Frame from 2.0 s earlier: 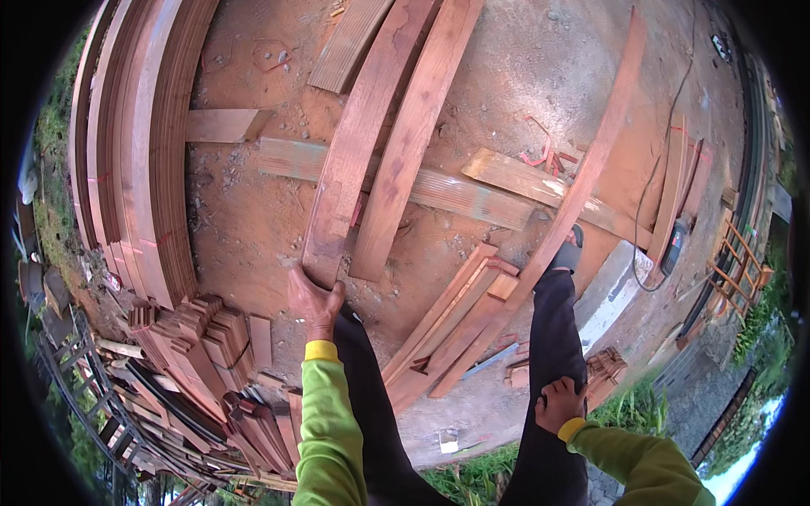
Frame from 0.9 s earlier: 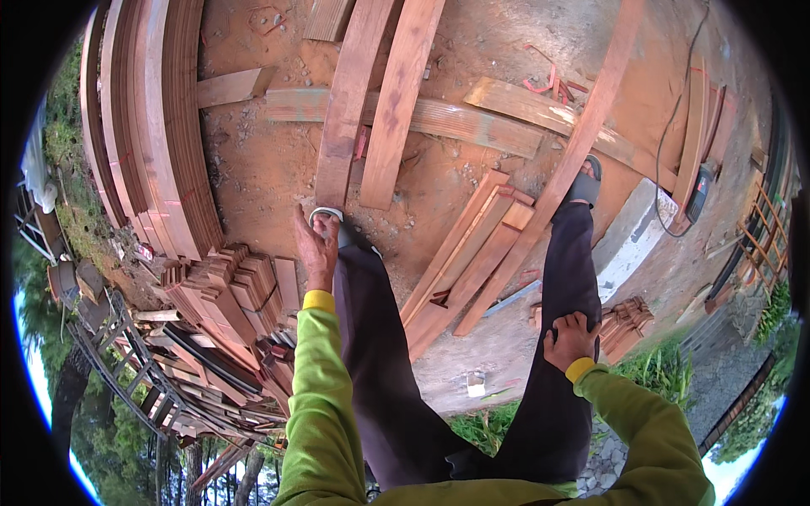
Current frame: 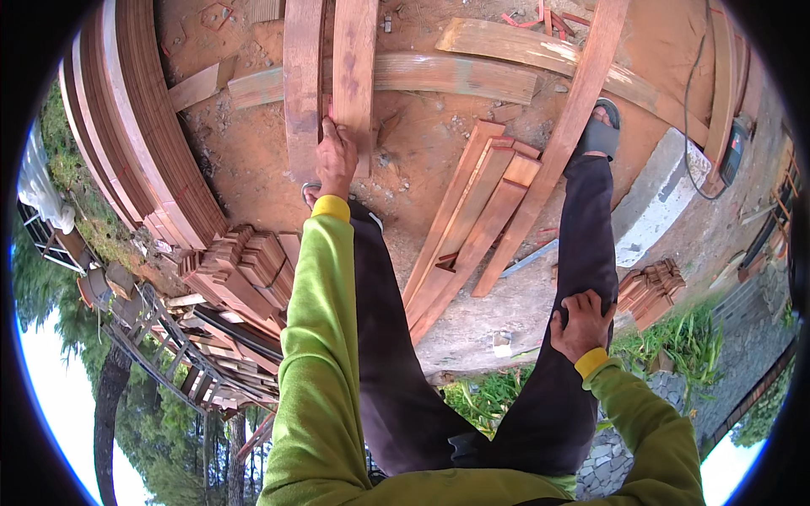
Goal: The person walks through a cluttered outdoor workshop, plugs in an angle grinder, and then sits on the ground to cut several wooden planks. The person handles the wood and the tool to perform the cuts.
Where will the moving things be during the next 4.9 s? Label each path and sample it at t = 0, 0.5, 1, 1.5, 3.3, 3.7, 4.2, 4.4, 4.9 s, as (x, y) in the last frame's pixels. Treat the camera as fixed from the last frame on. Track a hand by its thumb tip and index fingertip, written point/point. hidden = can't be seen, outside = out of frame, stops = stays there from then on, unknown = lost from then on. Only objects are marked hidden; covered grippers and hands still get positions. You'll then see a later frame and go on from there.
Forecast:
red plastic string: (329, 111) (337, 129) (312, 160) (398, 209) hidden hidden hidden hidden hidden
left hand: (341, 122)/(330, 121) (338, 146)/(336, 148) (326, 188)/(332, 188) (387, 232)/(361, 209) unknown

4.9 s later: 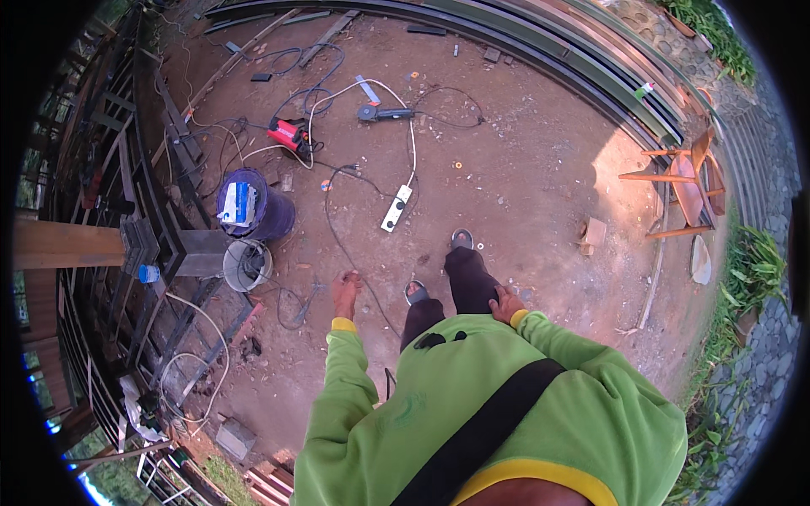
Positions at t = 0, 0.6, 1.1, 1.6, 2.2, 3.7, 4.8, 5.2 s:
black grinder power cord with plug: (339, 243) (339, 243) (339, 243) (339, 243) (344, 240) (393, 255) (380, 269) (375, 261)
left hand: (356, 272)/(354, 272) (395, 279)/(384, 296) (402, 276)/(391, 265) (390, 297)/(387, 286) (384, 286)/(383, 280) (395, 319)/(391, 310) (392, 321)/(391, 315) (387, 318)/(387, 311)
right hand: (489, 302)/(497, 286) (485, 229)/(491, 226) (492, 236)/(495, 246) (395, 184)/(396, 182) (356, 168)/(357, 169) (397, 220)/(400, 227) stops

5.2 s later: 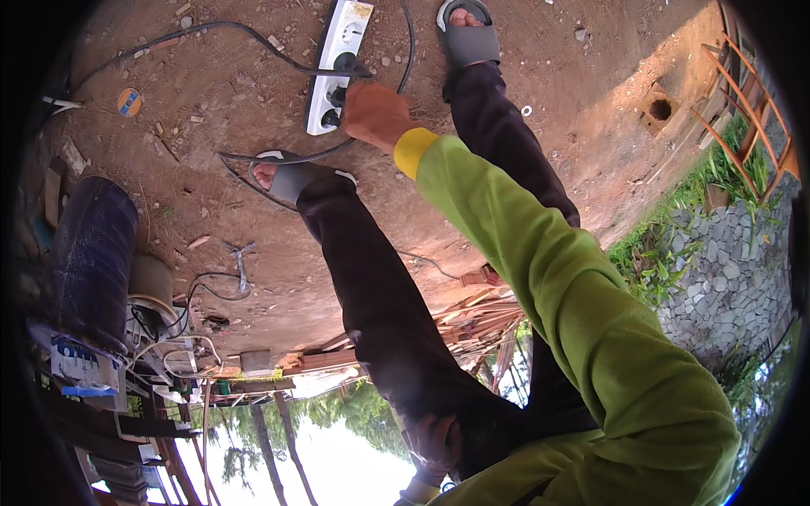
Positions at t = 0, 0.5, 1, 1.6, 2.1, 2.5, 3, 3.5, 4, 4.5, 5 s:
black grinder power cord with plug: (310, 157) (314, 181) (331, 169) (330, 145) (315, 141) stops
right hand: (351, 116)/(354, 107) (345, 117)/(355, 104) (352, 105)/(361, 89) (347, 101)/(360, 97) (334, 99)/(351, 97) (338, 108)/(352, 104) (321, 108)/(330, 100) (332, 99)/(339, 95) (335, 97)/(341, 92) (339, 94)/(346, 89) (342, 93)/(349, 88)

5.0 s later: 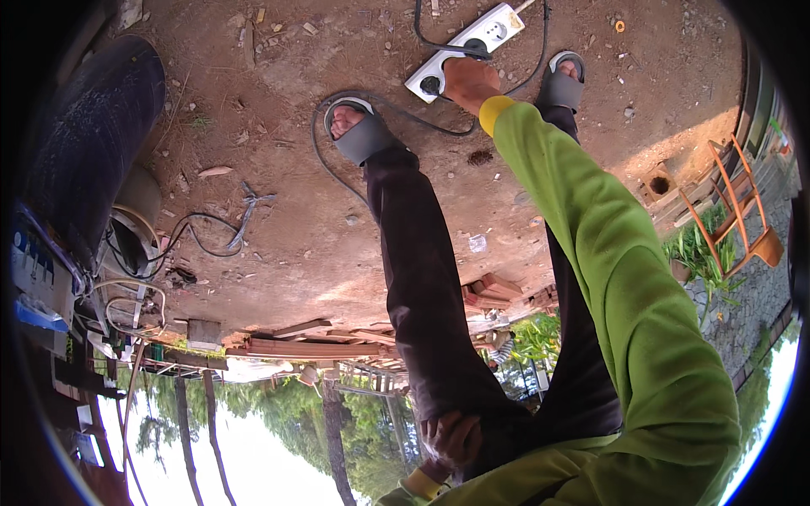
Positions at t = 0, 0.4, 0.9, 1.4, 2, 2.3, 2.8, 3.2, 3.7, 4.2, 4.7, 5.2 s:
left hand: (474, 426)/(474, 418) (475, 419)/(475, 413) (508, 381)/(506, 375) (548, 341)/(549, 331) (527, 352)/(521, 343) (506, 351)/(499, 343) (560, 377)/(549, 359) (589, 342)/(589, 332) (598, 330)/(598, 321) (611, 322)/(610, 313) (608, 330)/(608, 319) (617, 311)/(616, 304)
right hand: (454, 80)/(457, 78) (463, 91)/(473, 84) (576, 207)/(577, 194) (706, 244)/(700, 236) (636, 273)/(630, 248) (633, 268)/(630, 243) (654, 273)/(662, 250) (654, 274)/(660, 254) (600, 339)/(598, 328) (562, 354)/(557, 344) (545, 352)/(537, 347) (552, 341)/(546, 336)

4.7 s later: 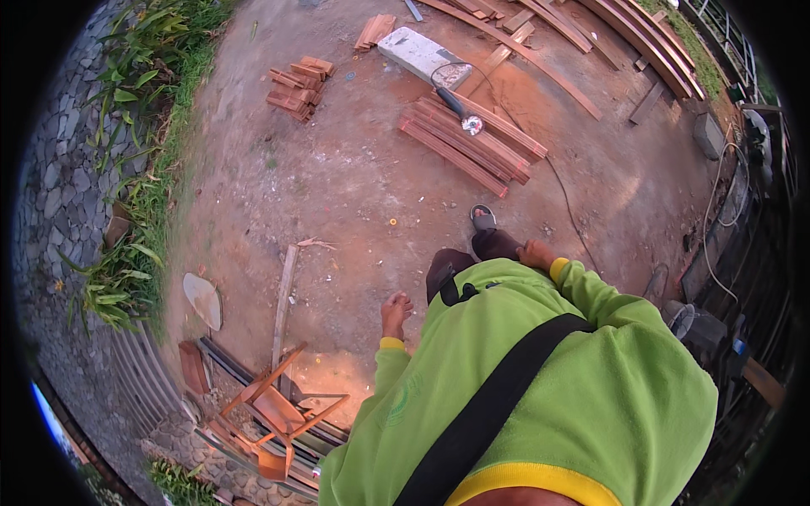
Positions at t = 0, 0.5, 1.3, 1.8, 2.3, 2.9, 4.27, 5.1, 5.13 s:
left hand: (404, 294)/(403, 293) (375, 290)/(378, 289) (297, 203)/(300, 205) (280, 158)/(284, 161) (286, 110)/(288, 114) (295, 38)/(297, 43) outside outside outside
right hand: (516, 250)/(528, 252) (467, 217)/(475, 217) (410, 167)/(422, 173) (382, 124)/(392, 131) (401, 113)/(410, 126) (382, 48)/(388, 58) (462, 14)/(466, 21) outside outside

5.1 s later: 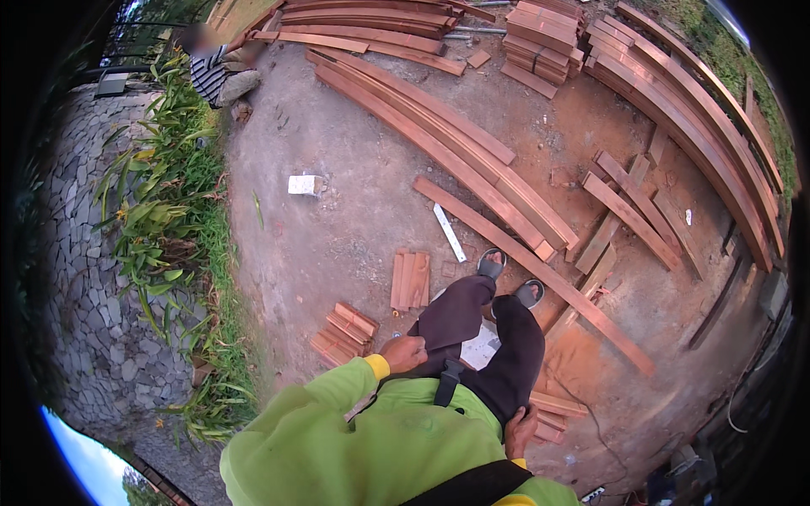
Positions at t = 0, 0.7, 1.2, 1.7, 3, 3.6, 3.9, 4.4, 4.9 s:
black grinder power cord with plug: (597, 430) (597, 430) (597, 430) (597, 430) (597, 430) (597, 430) (597, 430) (597, 430) (526, 360)
left hand: (427, 354)/(417, 351) (475, 265)/(474, 252) (486, 270)/(484, 263) (483, 255)/(483, 237) (437, 356)/(449, 341) (446, 343)/(455, 331) (448, 340)/(454, 333) (479, 323)/(485, 314) (511, 310)/(514, 300)
right hand: (521, 407)/(527, 402) (561, 333)/(568, 328) (552, 322)/(555, 315) (564, 331)/(572, 325) (575, 331)/(578, 331) (578, 327)/(584, 324) (571, 330)/(575, 327) (579, 349)/(576, 335) (522, 365)/(522, 362)

